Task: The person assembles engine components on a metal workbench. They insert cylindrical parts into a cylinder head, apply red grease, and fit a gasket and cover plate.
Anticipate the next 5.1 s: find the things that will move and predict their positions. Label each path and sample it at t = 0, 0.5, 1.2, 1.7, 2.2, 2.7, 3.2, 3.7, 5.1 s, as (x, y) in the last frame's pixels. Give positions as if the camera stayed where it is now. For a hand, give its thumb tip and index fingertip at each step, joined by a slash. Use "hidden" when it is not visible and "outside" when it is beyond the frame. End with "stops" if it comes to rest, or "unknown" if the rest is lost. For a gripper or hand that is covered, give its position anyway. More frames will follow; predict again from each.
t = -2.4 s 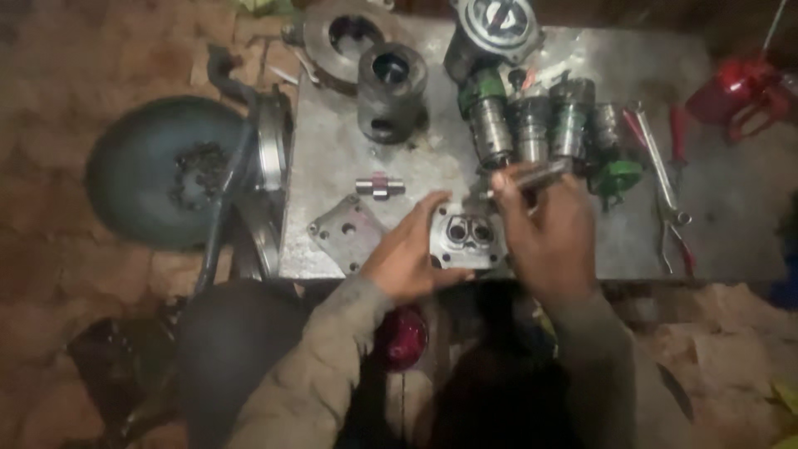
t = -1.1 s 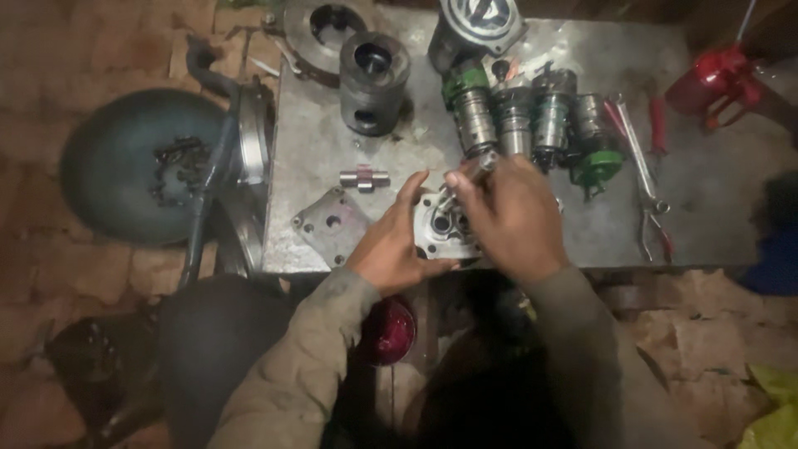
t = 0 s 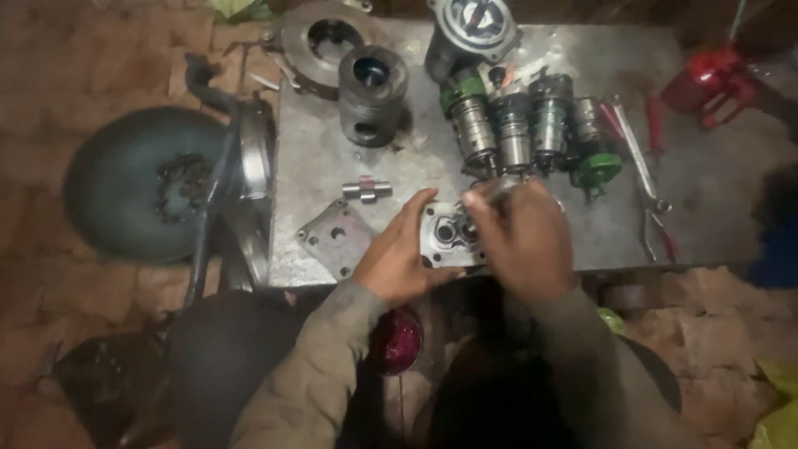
steel gear shaft: (490, 193) (498, 195) (504, 208) (518, 210) (499, 195) (475, 195) (477, 198) (676, 208) (628, 228)
aluminium housing block with two bores: (454, 234) (457, 234) (457, 233) (457, 234) (460, 235) (456, 235) (457, 234) (463, 234) (386, 192)
left hand: (461, 273)/(431, 183) (461, 273)/(437, 189) (459, 275)/(435, 195) (458, 273)/(434, 198) (462, 275)/(435, 196) (459, 273)/(435, 192) (460, 273)/(438, 199) (463, 273)/(459, 216) (409, 226)/(337, 156)
right hand: (474, 202)/(484, 202) (476, 198)/(488, 195) (504, 203)/(510, 200) (530, 192)/(530, 201) (502, 174)/(508, 186) (473, 182)/(482, 184) (475, 183)/(488, 181) (729, 186)/(711, 198) (464, 223)/(478, 215)

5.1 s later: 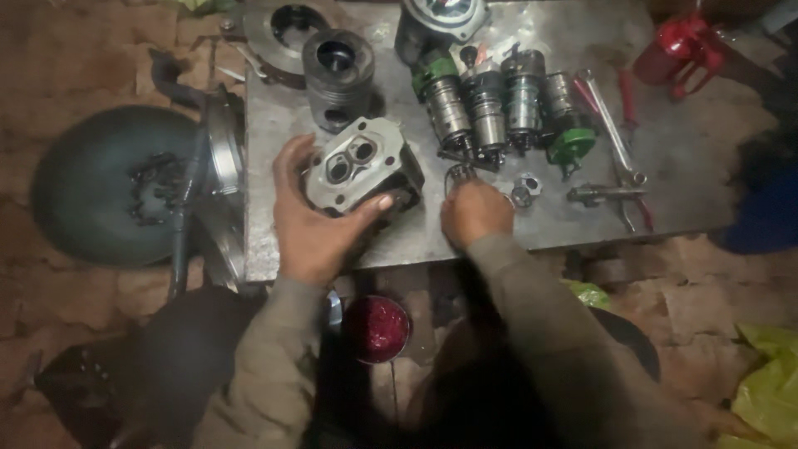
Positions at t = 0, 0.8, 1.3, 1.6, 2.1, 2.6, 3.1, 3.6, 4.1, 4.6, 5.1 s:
aluminium housing block with two bores: (362, 171) (423, 207) (424, 217) (429, 220) (430, 223) (431, 219) (433, 218) stops
black rubber gasket ring: (460, 180) (492, 161) (421, 215) (426, 216) (427, 217) (428, 215) (432, 214) (431, 215) (436, 220) stops
left hand: (386, 204)/(309, 138) (439, 246)/(395, 172) (434, 260)/(399, 166) (424, 237)/(413, 197) (412, 221)/(414, 197) (418, 231)/(414, 199) (418, 228)/(415, 196) (428, 239)/(417, 200) (434, 240)/(430, 198) (441, 236)/(424, 200) (446, 234)/(424, 199)
right hand: (444, 203)/(458, 194) (479, 173)/(479, 142) (462, 232)/(445, 222) (461, 230)/(449, 226) (442, 238)/(436, 197) (437, 238)/(434, 194) (453, 240)/(453, 196) (446, 244)/(456, 199) (447, 240)/(447, 197) (453, 271)/(465, 222) (451, 269)/(463, 222)

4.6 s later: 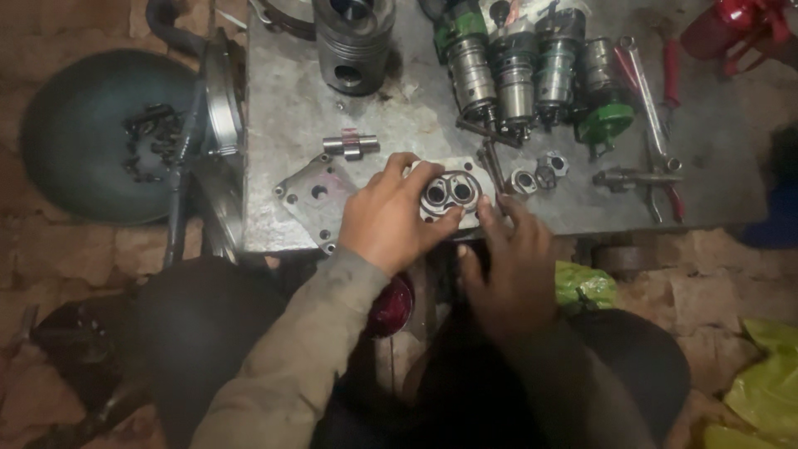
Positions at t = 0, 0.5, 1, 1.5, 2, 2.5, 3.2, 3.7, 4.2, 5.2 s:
aluminium housing block with two bores: (449, 196) (452, 197) (452, 200) (447, 197) (442, 195) (449, 194) (451, 188) (445, 192) (454, 186) (398, 202)
black rubber gasket ring: (449, 193) (451, 193) (451, 194) (447, 192) (444, 186) (449, 189) (450, 182) (446, 187) (455, 185) (394, 210)
left hand: (456, 212)/(439, 170) (461, 211)/(439, 170) (442, 211)/(432, 167) (416, 182)/(409, 148) (417, 203)/(413, 145) (427, 207)/(418, 149) (421, 201)/(413, 152) (303, 129)/(272, 77) (454, 235)/(443, 132) (391, 243)/(345, 153)
right hand: (466, 251)/(483, 198) (464, 249)/(481, 198) (475, 244)/(488, 192) (457, 231)/(471, 173) (418, 263)/(415, 187) (476, 263)/(460, 209) (489, 259)/(479, 202) (467, 187)/(481, 119) (514, 121)/(529, 68) (468, 125)/(413, 150)

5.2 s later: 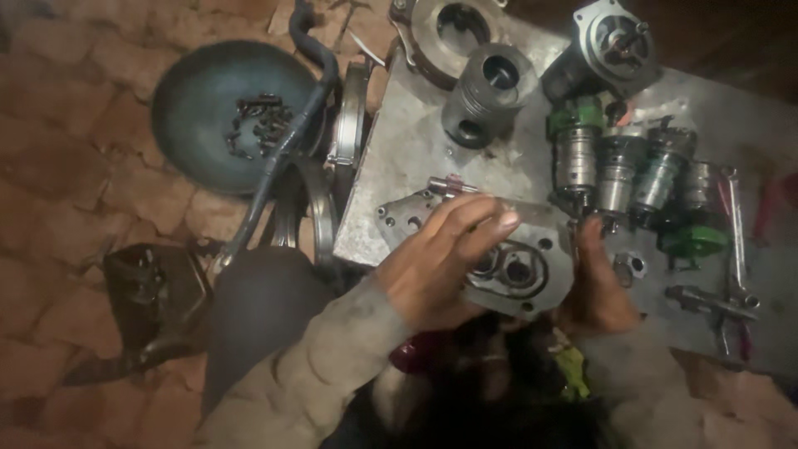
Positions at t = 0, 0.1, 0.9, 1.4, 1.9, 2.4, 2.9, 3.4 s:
aluminium housing block with two bores: (514, 262) (511, 261) (522, 226) (522, 210) (482, 220) (436, 231) (437, 226) (435, 223)
black rubber gasket ring: (507, 268) (503, 269) (512, 227) (491, 218) hidden hidden hidden hidden
left hand: (495, 297)/(515, 217) (471, 293)/(504, 215) (439, 263)/(436, 218) (403, 224)/(409, 196) (369, 208)/(378, 195) (364, 206)/(373, 194) (378, 212)/(382, 195) (384, 214)/(379, 192)
right hand: (604, 215)/(527, 215) (587, 221)/(537, 213) (589, 201)/(547, 178) (569, 205)/(551, 177) (501, 234)/(507, 196) (413, 268)/(429, 227) (414, 260)/(431, 217) (416, 259)/(440, 230)

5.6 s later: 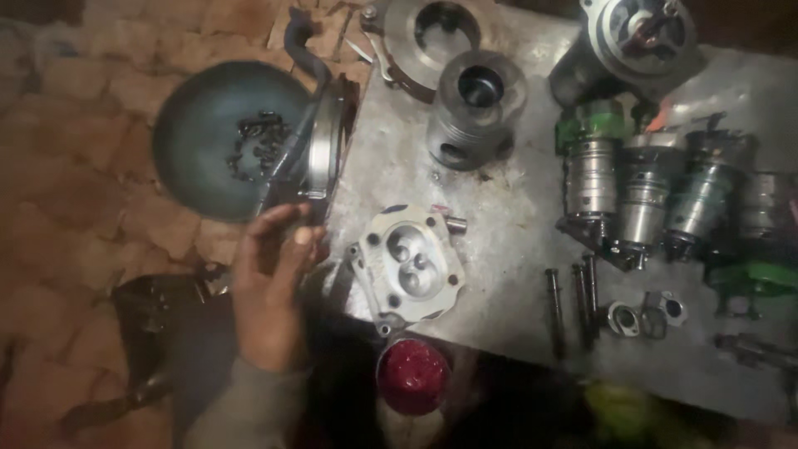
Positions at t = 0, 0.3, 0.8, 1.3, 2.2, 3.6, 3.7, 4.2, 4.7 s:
aluminium housing block with two bores: (407, 268) (407, 268) (407, 268) (407, 268) (407, 268) (423, 267) (425, 265) (432, 261) (420, 266)
red oil can: hidden (720, 390) (548, 396) (561, 380) (542, 392) (655, 306) (673, 295) (648, 313) (656, 317)
left hand: (303, 232)/(291, 208) (289, 244)/(281, 214) (290, 252)/(289, 226) (302, 250)/(300, 225) (352, 274)/(349, 254) (443, 316)/(401, 210) (439, 318)/(404, 221) (440, 314)/(397, 227) (450, 306)/(391, 237)
right hand: (793, 257)/(757, 270) (763, 342)/(723, 353) (623, 391)/(617, 393) (583, 399)/(604, 442) (566, 396)/(586, 438) (691, 259)/(686, 286) (675, 256)/(671, 272) (662, 254)/(661, 277) (655, 291)/(680, 321)

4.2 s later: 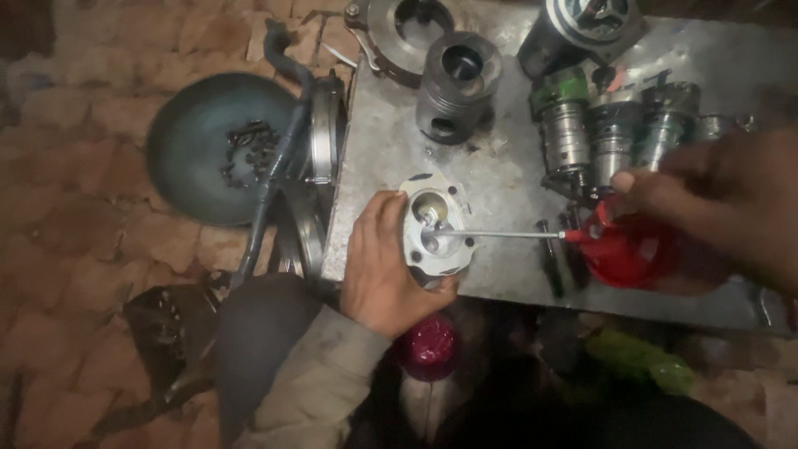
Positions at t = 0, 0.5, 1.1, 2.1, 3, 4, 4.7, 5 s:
aluminium housing block with two bores: (433, 227) (422, 233) (420, 226) (395, 240) (371, 235) (434, 216) (457, 208) (461, 208)
black rubber gasket ring: hidden hidden hidden hidden hidden (418, 225) (442, 216) (448, 215)
red oil can: (628, 246) (635, 250) (746, 274) hidden (659, 257) stops
left hand: (445, 273)/(400, 193) (454, 265)/(395, 204) (449, 270)/(386, 201) (201, 248)/(245, 214) (317, 244)/(360, 238) (314, 244)/(353, 240) (314, 238)/(360, 238) (313, 236)/(359, 235)
right hand: (633, 187)/(635, 212) (631, 222)/(656, 247) outside (513, 259)/(562, 167) (367, 256)/(402, 186) (450, 215)/(457, 189) (472, 204)/(482, 199) (477, 197)/(487, 210)

